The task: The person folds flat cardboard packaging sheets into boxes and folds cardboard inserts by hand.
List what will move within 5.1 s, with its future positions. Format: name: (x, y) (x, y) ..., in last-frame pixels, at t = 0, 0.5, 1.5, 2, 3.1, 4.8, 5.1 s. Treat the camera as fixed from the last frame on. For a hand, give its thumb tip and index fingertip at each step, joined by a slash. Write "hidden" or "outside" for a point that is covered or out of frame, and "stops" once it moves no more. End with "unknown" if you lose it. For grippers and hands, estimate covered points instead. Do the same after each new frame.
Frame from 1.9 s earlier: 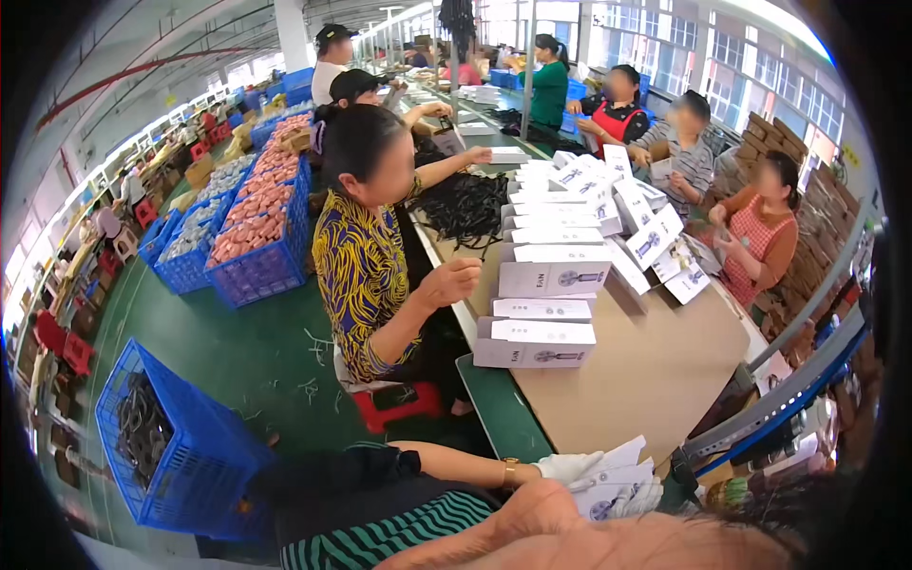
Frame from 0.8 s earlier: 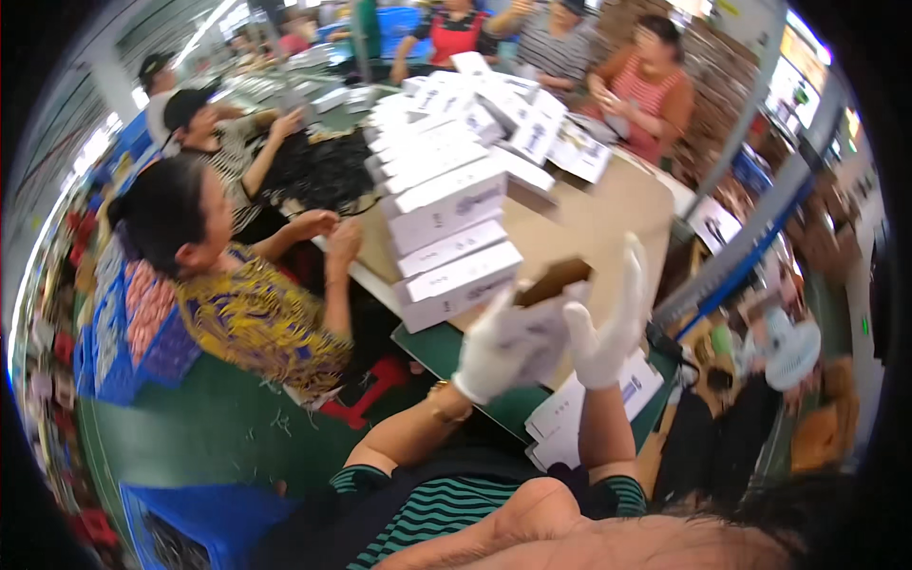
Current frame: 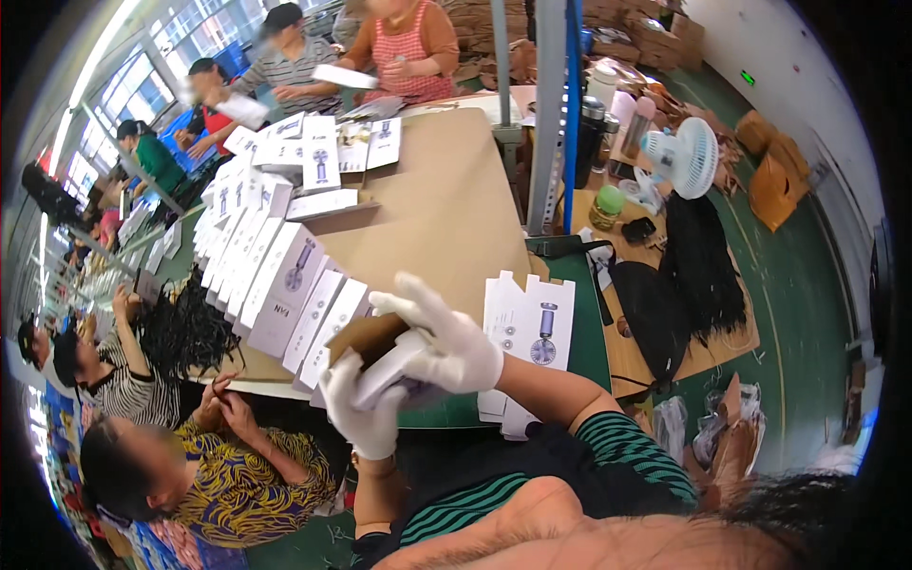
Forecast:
white FAN cardboard box: (382, 363) (422, 403) (357, 368) (357, 368) hidden hidden hidden
white FAN cardboard box: (530, 335) (530, 335) (527, 355) (476, 352) (447, 379) (363, 323) (363, 323)
white FAN cardboard box: hidden hidden hidden (529, 409) (529, 409) (441, 327) (421, 361)
left hand: (400, 383)/(355, 361) (382, 362)/(372, 355) (521, 356)/(485, 314) (484, 360)/(471, 316) (442, 370)/(419, 349) (447, 353)/(402, 315) (435, 360)/(406, 338)
right hand: (410, 356)/(389, 299) (408, 352)/(392, 327) (535, 302)/(545, 282) (472, 321)/(490, 278) (456, 349)/(450, 330) (472, 324)/(463, 262) (467, 314)/(455, 304)

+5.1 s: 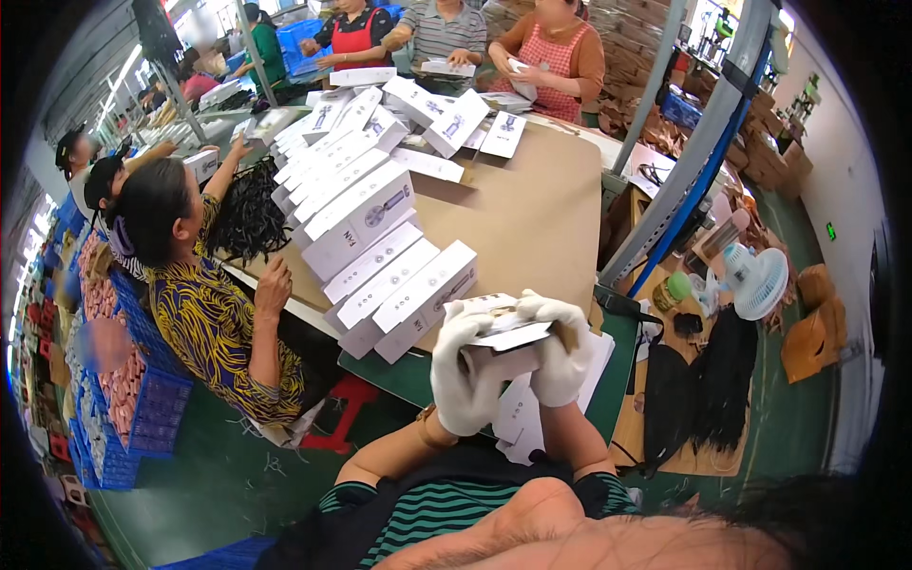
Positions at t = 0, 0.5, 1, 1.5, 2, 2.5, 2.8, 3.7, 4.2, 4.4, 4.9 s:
white FAN cardboard box: (506, 349) (486, 384) (436, 339) (396, 332) (413, 323) stops
white FAN cardboard box: (549, 392) (549, 392) (549, 392) (551, 386) (569, 370) (512, 341) (514, 350) (432, 341) (448, 336) stops
white FAN cardboard box: hidden hidden hidden hidden hidden (608, 370) (608, 370) (540, 375) (544, 349) (546, 348) (550, 325)
left hand: (498, 355)/(490, 322) (486, 354)/(471, 337) (480, 308)/(481, 262) (462, 314)/(474, 295) (551, 378)/(525, 310) (471, 335)/(459, 294) (511, 381)/(476, 330) (482, 330)/(484, 298) (541, 383)/(535, 337) (545, 383)/(535, 337) (539, 346)/(528, 291)
right hand: (542, 327)/(539, 313) (515, 358)/(514, 322) (518, 327)/(539, 291) (563, 364)/(586, 337) (568, 325)/(588, 330) (522, 325)/(528, 303) (537, 335)/(558, 288) (552, 323)/(568, 298) (569, 338)/(587, 315) (584, 330)/(593, 320) (577, 311)/(603, 268)

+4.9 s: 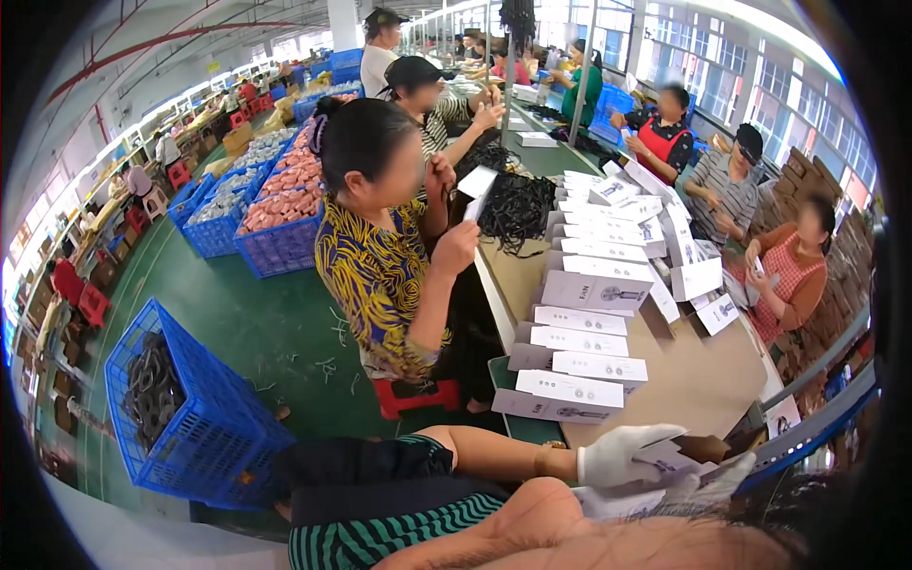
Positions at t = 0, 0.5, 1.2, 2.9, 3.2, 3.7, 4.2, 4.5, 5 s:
white FAN cardboard box: (675, 462) (635, 448) (570, 478) (593, 417) stops
white FAN cardboard box: hidden hidden hidden (652, 474) (648, 482) (585, 487) (615, 404) (601, 311) (607, 323)
white FAN cardboard box: hidden hidden hidden (610, 513) (610, 513) (610, 513) (610, 513) (603, 507) (626, 503)
left hand: (647, 476)/(677, 430) (636, 479)/(651, 452) (617, 456)/(635, 420) (632, 478)/(653, 432) (626, 511)/(655, 481) (619, 461)/(619, 451) (626, 416)/(656, 361) (614, 356)/(632, 320) (608, 520)/(635, 461)
right hand: (693, 468)/(728, 452) (677, 467)/(692, 444) (649, 471)/(642, 453) (673, 481)/(679, 471) (683, 497)/(704, 482) (642, 478)/(644, 465) (674, 477)/(682, 468) (622, 507)/(654, 502) (665, 496)/(667, 508)

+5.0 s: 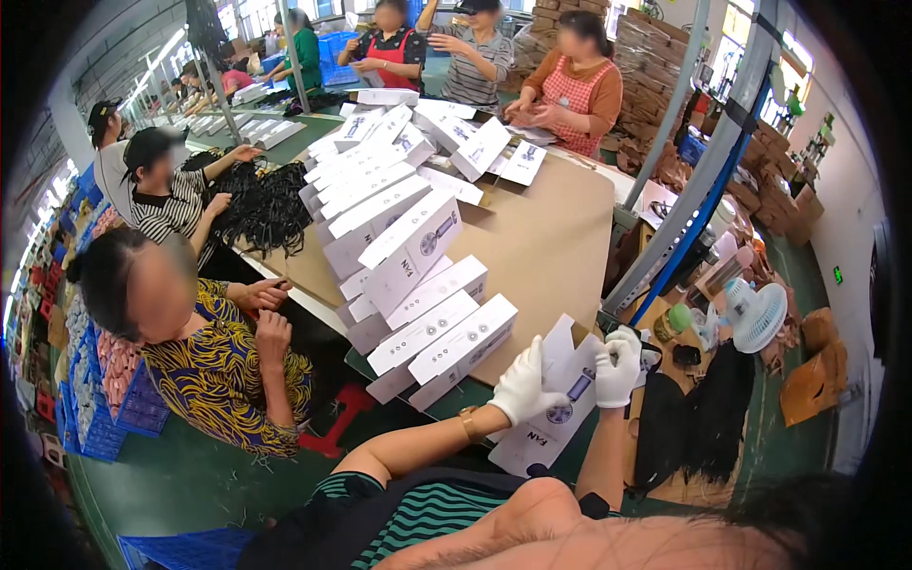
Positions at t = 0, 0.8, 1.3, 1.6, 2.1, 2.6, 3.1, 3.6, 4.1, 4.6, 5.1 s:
white FAN cardboard box: (422, 335) (422, 335) (422, 335) (422, 335) (422, 335) (422, 335) (409, 322) (377, 303) (386, 294) stops
white FAN cardboard box: (412, 251) (412, 251) (412, 251) (421, 249) (393, 255) (351, 200) stops
white FAN cardboard box: (553, 399) (569, 398) (498, 436) (485, 375) (462, 329) (395, 275) (379, 246) (356, 230) stops
left hand: (562, 402)/(542, 340) (587, 408)/(594, 380) (523, 379)/(513, 355) (423, 286)/(376, 251) (386, 299)/(359, 269) (375, 296)/(391, 259) (366, 271)/(373, 237) (436, 316)/(437, 292) (485, 350)/(482, 326) (513, 353)/(501, 324) (561, 400)/(537, 341)
right hand: (594, 348)/(606, 355) (630, 372)/(651, 339) (566, 378)/(557, 366) (564, 291)/(550, 288) (553, 270)/(541, 265) (487, 298)/(492, 289) (421, 329)/(444, 312) (407, 307)/(417, 289) (570, 355)/(591, 333) (579, 371)/(591, 360) (593, 349)/(601, 351)

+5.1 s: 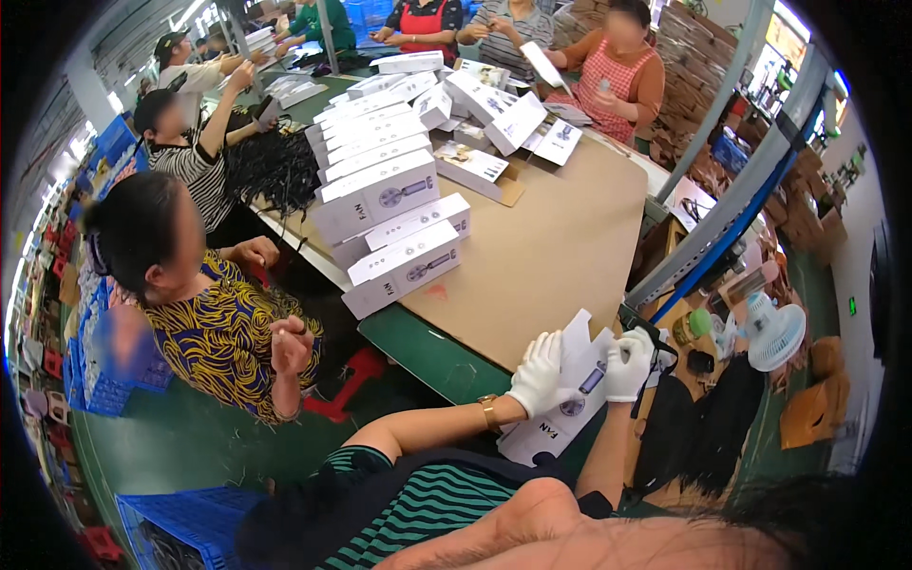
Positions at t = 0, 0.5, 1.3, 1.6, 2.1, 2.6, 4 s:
white FAN cardboard box: (563, 392) (553, 338) (487, 392) (478, 349) (425, 289) stops
white FAN cardboard box: hidden (573, 403) (573, 403) (573, 403) (559, 395) (567, 399) (505, 391)
left hand: (574, 393)/(558, 329) (530, 338)/(517, 291) (491, 338)/(483, 313) (493, 337)/(490, 274) (534, 376)/(535, 334) (551, 394)/(553, 350) (477, 338)/(472, 331)
right hand: (613, 345)/(620, 348) (580, 320)/(577, 290) (527, 345)/(520, 333) (553, 305)/(557, 290) (572, 351)/(605, 339) (606, 356)/(613, 356) (513, 339)/(508, 323)

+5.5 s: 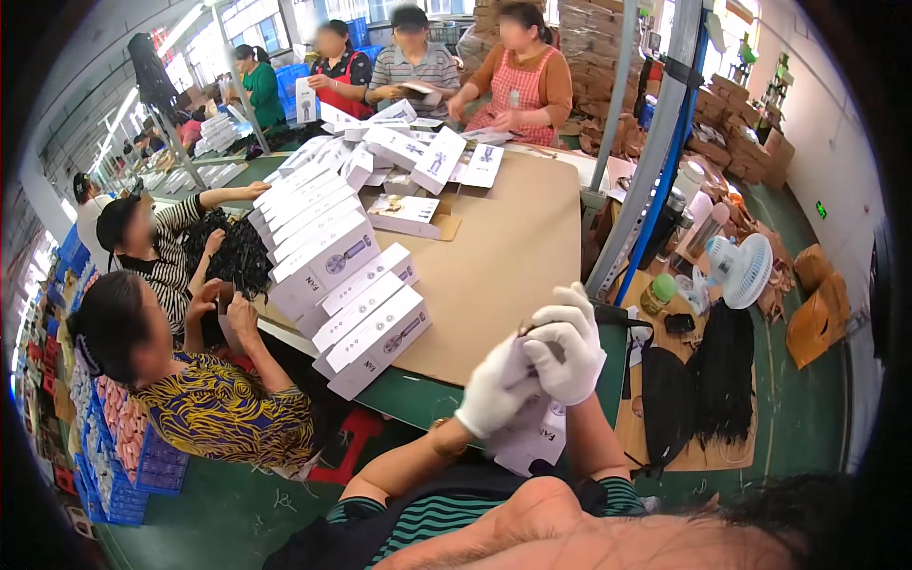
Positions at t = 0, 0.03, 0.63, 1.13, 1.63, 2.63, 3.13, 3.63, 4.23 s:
white FAN cardboard box: (524, 392) (519, 376) (474, 344) (462, 399) (404, 353) (391, 357) stops
white FAN cardboard box: hidden hidden (554, 391) (554, 391) (554, 391) (532, 396) (418, 394) (365, 420) (413, 405)
left hand: (542, 388)/(522, 333) (530, 379)/(513, 328) (478, 366)/(451, 336) (443, 360)/(427, 341) (446, 350)/(429, 306) (557, 391)/(523, 332) (479, 354)/(458, 319) (481, 359)/(468, 335) (463, 354)/(440, 307)
right hand: (538, 337)/(555, 327) (532, 334)/(553, 313) (490, 316)/(486, 294) (477, 348)/(467, 334) (515, 327)/(522, 306) (572, 340)/(580, 341) (512, 333)/(511, 317) (509, 346)/(509, 306) (490, 325)/(491, 321)

